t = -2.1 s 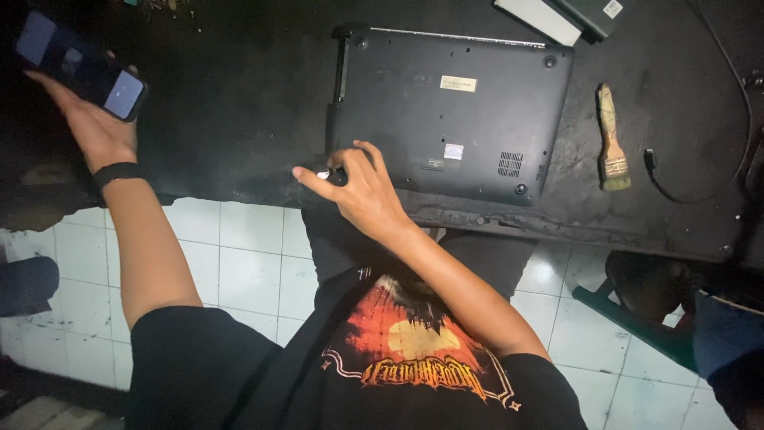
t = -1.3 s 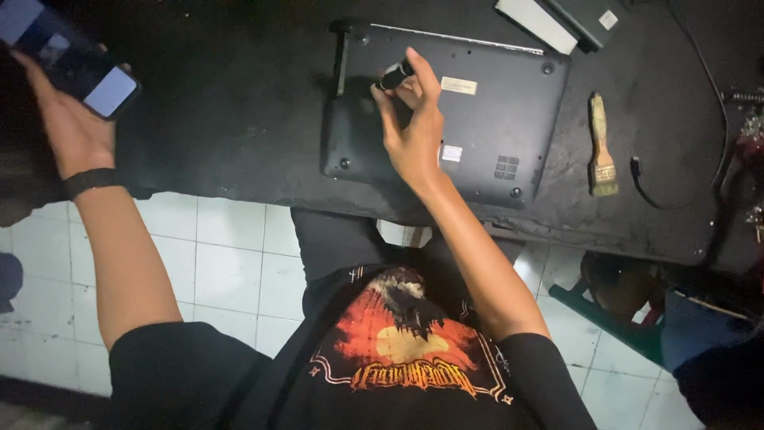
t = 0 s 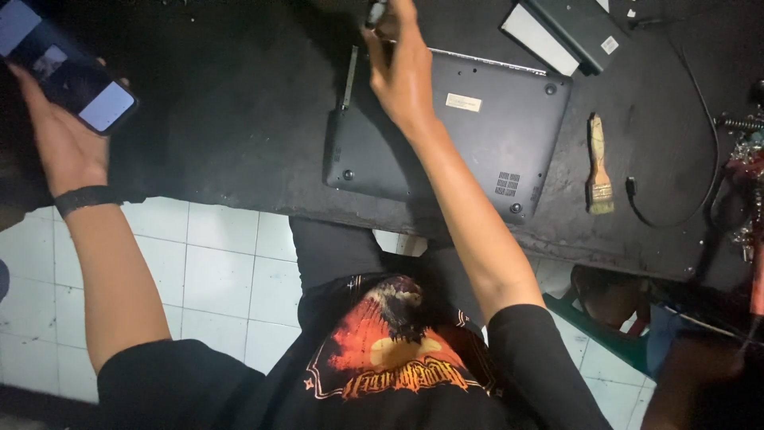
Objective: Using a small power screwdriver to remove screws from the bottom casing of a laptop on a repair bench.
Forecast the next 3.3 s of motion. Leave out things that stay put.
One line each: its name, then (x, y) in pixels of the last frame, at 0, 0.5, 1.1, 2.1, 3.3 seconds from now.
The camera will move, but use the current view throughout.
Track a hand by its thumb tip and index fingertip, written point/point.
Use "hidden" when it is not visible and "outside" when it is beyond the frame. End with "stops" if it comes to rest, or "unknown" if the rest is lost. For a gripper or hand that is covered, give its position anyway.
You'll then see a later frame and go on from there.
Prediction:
black smartphone with lit screen: (60, 66) (78, 66) (84, 63) (73, 72) (62, 78)
small black and silver screwdriver: (376, 14) (356, 16) (425, 21) (410, 24) (513, 54)
left hand: (18, 79)/(49, 46) (44, 73)/(58, 47) (47, 70)/(71, 46) (39, 75)/(58, 51) (36, 80)/(49, 49)
right hand: (367, 33)/outside (361, 35)/outside (411, 44)/outside (417, 52)/(437, 12) (480, 59)/(540, 30)

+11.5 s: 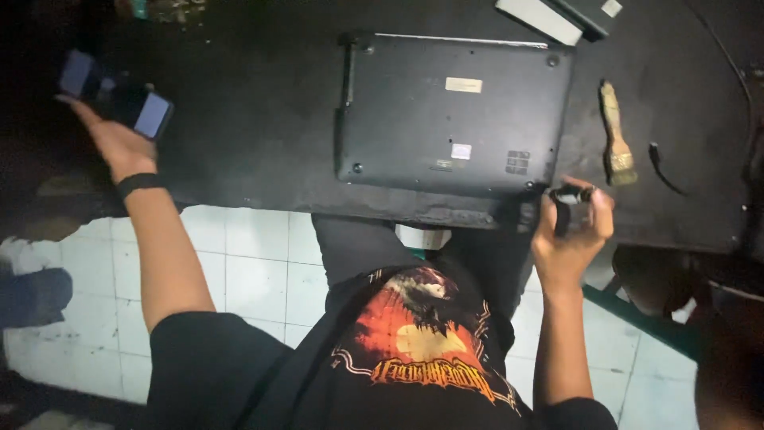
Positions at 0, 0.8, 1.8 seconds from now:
black smartphone with lit screen: (116, 94) (110, 83) (103, 79)
small black and silver screwdriver: (571, 195) (556, 201) (568, 201)
left hand: (69, 114)/(77, 102) (47, 105)/(61, 86) (50, 139)/(72, 87)

